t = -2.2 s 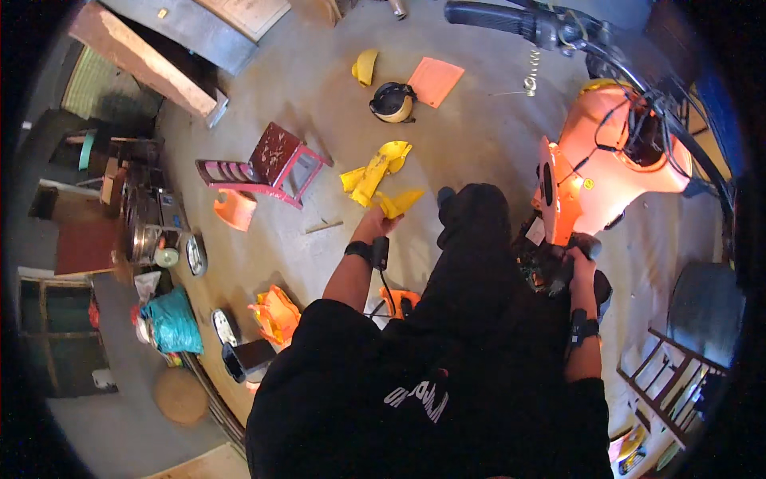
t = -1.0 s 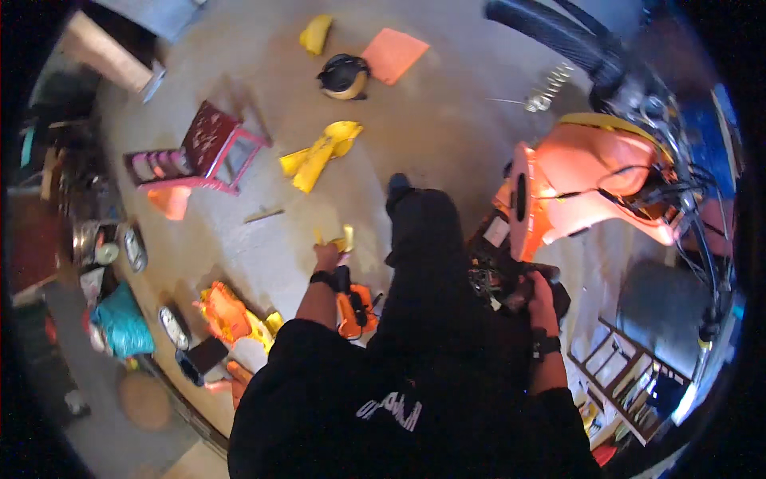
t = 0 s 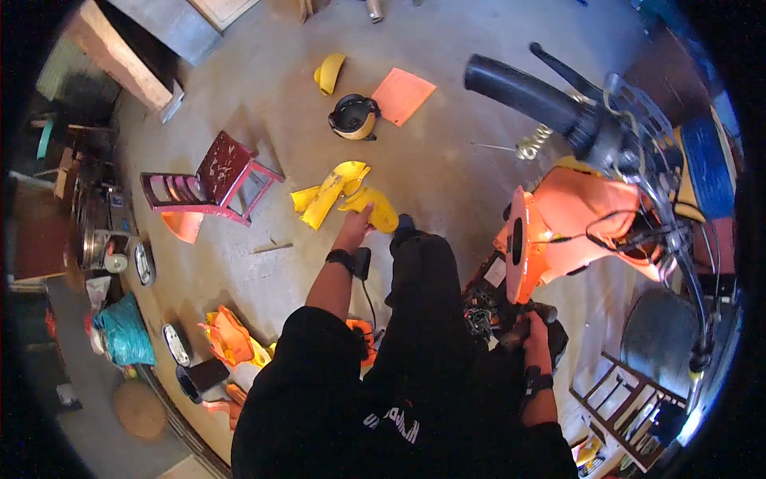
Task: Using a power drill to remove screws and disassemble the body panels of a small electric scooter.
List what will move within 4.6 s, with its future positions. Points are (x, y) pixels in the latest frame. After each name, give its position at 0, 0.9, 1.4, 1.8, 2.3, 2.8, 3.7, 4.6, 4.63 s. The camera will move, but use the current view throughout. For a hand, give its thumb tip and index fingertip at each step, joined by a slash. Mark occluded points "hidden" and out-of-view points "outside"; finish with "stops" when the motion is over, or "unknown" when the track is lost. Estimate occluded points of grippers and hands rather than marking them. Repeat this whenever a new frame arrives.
small yellow plastic cover: (376, 208) (360, 135) (417, 141) stops
cordless power drill: (528, 323) (522, 329) (523, 325) (515, 307) (524, 303) (533, 310) (524, 300) (516, 293) (521, 297)
orange scooter leg-shield panel: (570, 228) (570, 228) (570, 228) (570, 228) (580, 245) (596, 259) (590, 249) (576, 243) (580, 249)
small electric scooter with black handlebar: (658, 222) (658, 222) (658, 222) (658, 222) (650, 197) (662, 213) (653, 201) (632, 189) (637, 194)
left hand: (371, 203)/(374, 203) (383, 176)/(386, 177) (348, 274)/(351, 276) (561, 290)/(572, 272) (604, 245)/(610, 234) (625, 260)/(612, 242) (633, 253)/(626, 246) stops
right hand: (527, 317)/(525, 316) (530, 328)/(525, 328) (520, 316)/(516, 316) (521, 300)/(522, 298) (530, 295)/(532, 291) (525, 291)/(527, 288) (528, 292)/(528, 290) (527, 287)/(526, 284) (526, 287)/(525, 284)

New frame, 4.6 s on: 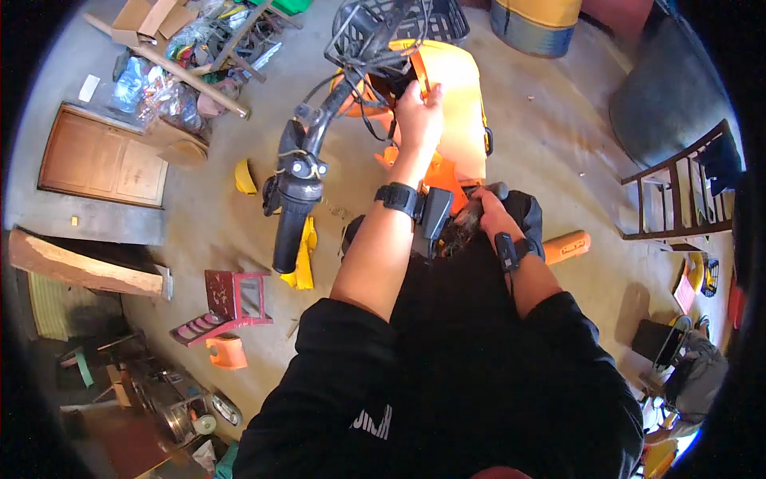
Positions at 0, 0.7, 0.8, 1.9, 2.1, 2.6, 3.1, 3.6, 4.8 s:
orange scooter leg-shield panel: (454, 127) (450, 126) (445, 125) (465, 133) (451, 136) (444, 127) (437, 126) (447, 129) (458, 127)
small electric scooter with black handlebar: (369, 60) (373, 51) (365, 53) (378, 56) (363, 65) (362, 59) (353, 61) (355, 64) (377, 50)
left hand: (443, 86)/(435, 86) (454, 72)/(441, 74) (451, 73)/(439, 74) (461, 86)/(449, 85) (449, 93)/(438, 90) (427, 119)/(422, 98) (392, 111)/(383, 103) (404, 123)/(396, 118) (398, 121)/(391, 118)
right hand: (473, 195)/(471, 193) (478, 204)/(476, 193) (479, 211)/(475, 195) (480, 195)/(479, 191) (473, 197)/(472, 194) (470, 200)/(471, 196) (469, 198)/(470, 195) (474, 199)/(475, 195) (475, 204)/(473, 199)

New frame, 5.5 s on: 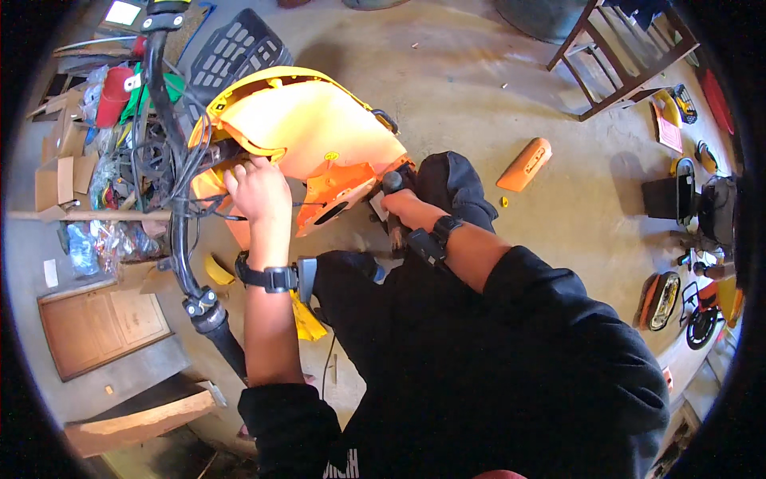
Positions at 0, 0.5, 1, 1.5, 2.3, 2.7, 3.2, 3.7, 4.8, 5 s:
cordless power drill: (394, 198) (390, 197) (397, 192) (403, 191) (392, 196) (398, 196) (397, 191) (404, 199) (438, 187) (440, 184)
orange scooter leg-shield panel: (326, 141) (319, 144) (312, 153) (323, 138) (302, 150) (300, 146) (313, 136) (302, 149) (306, 133) (303, 140)
small electric scooter with black handlebar: (186, 162) (179, 173) (181, 185) (188, 163) (179, 183) (179, 181) (181, 168) (187, 184) stops
left hand: (271, 171)/(256, 173) (274, 150)/(262, 142) (266, 154)/(261, 143) (263, 146)/(259, 140) (263, 171)/(261, 164) (269, 168)/(266, 161) (265, 162)/(255, 155) (317, 204)/(311, 194) (259, 159)/(260, 156) (254, 164)/(256, 161)
right hand: (381, 211)/(383, 208) (376, 202)/(382, 205) (401, 206)/(385, 201) (384, 203)/(387, 203) (379, 205)/(383, 207) (388, 203)/(390, 205) (383, 199)/(387, 202) (395, 198)/(394, 200) (440, 186)/(442, 195) (444, 174)/(443, 184)

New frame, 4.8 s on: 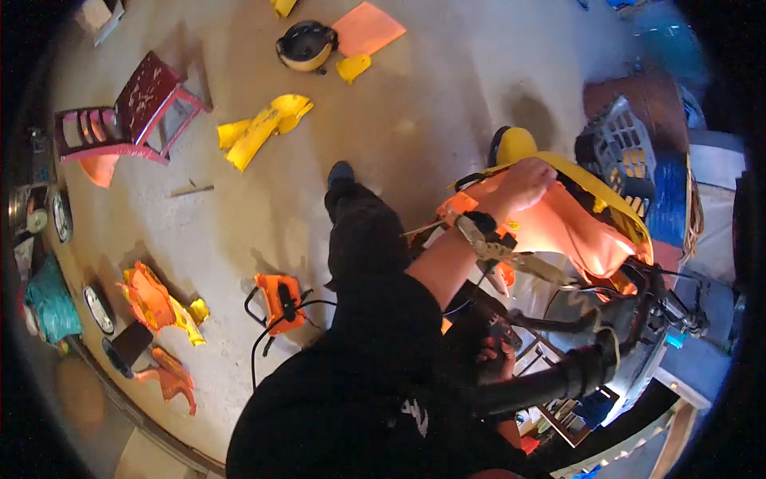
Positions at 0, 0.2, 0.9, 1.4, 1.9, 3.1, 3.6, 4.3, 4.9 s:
cordless power drill: (499, 338) (495, 331) (494, 337) (481, 358) hidden (488, 327) stops
orange scooter leg-shield panel: (554, 228) (553, 229) (561, 232) (549, 229) (521, 210) (499, 228) (491, 228) (488, 224) (484, 198)
small electric scooter with black handlebar: (646, 293) (646, 293) (646, 293) (649, 291) (634, 290) (610, 243) (607, 231) (597, 249) (624, 290)
left hand: (549, 177)/(548, 172) (552, 178)/(551, 175) (550, 170)/(549, 173) (542, 172)/(538, 174) (514, 152)/(514, 155) (420, 189)/(418, 190) (403, 194)/(401, 194) (400, 195)/(399, 191) (495, 163)/(492, 158)
right hand: (502, 342)/(492, 339) (506, 337)/(496, 334) (500, 335)/(491, 333) (497, 337)/(483, 329) (485, 339)/(473, 333) (483, 335)/(474, 325) (484, 336)/(475, 324) (488, 337)/(478, 328) (489, 340)/(480, 328)

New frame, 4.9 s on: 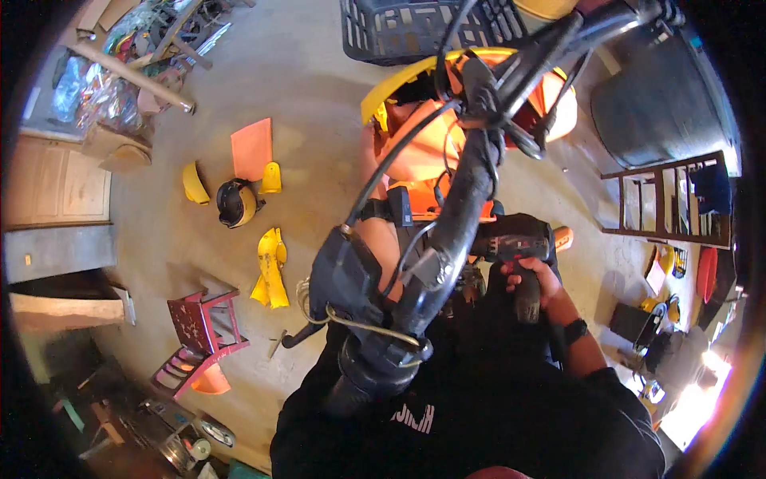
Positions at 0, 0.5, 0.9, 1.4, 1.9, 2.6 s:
cordless power drill: (521, 250) (514, 247) (510, 246) (514, 246) (518, 247) (587, 292)
orange scooter leg-shield panel: (426, 150) (424, 141) (424, 141) (424, 141) (438, 142) (467, 134)
small electric scooter with black handlebar: (485, 120) (483, 89) (483, 89) (483, 89) (496, 104) (519, 106)
left hand: (376, 137)/(377, 132) (363, 182)/(363, 175) (325, 307)/(326, 300) (234, 383)/(253, 347) (401, 367)/(370, 324) (465, 340)/(439, 296)
right hand: (524, 261)/(511, 256) (522, 259)/(511, 256) (508, 251)/(496, 251) (513, 245)/(500, 247) (521, 240)/(513, 244) (587, 295)/(581, 305)

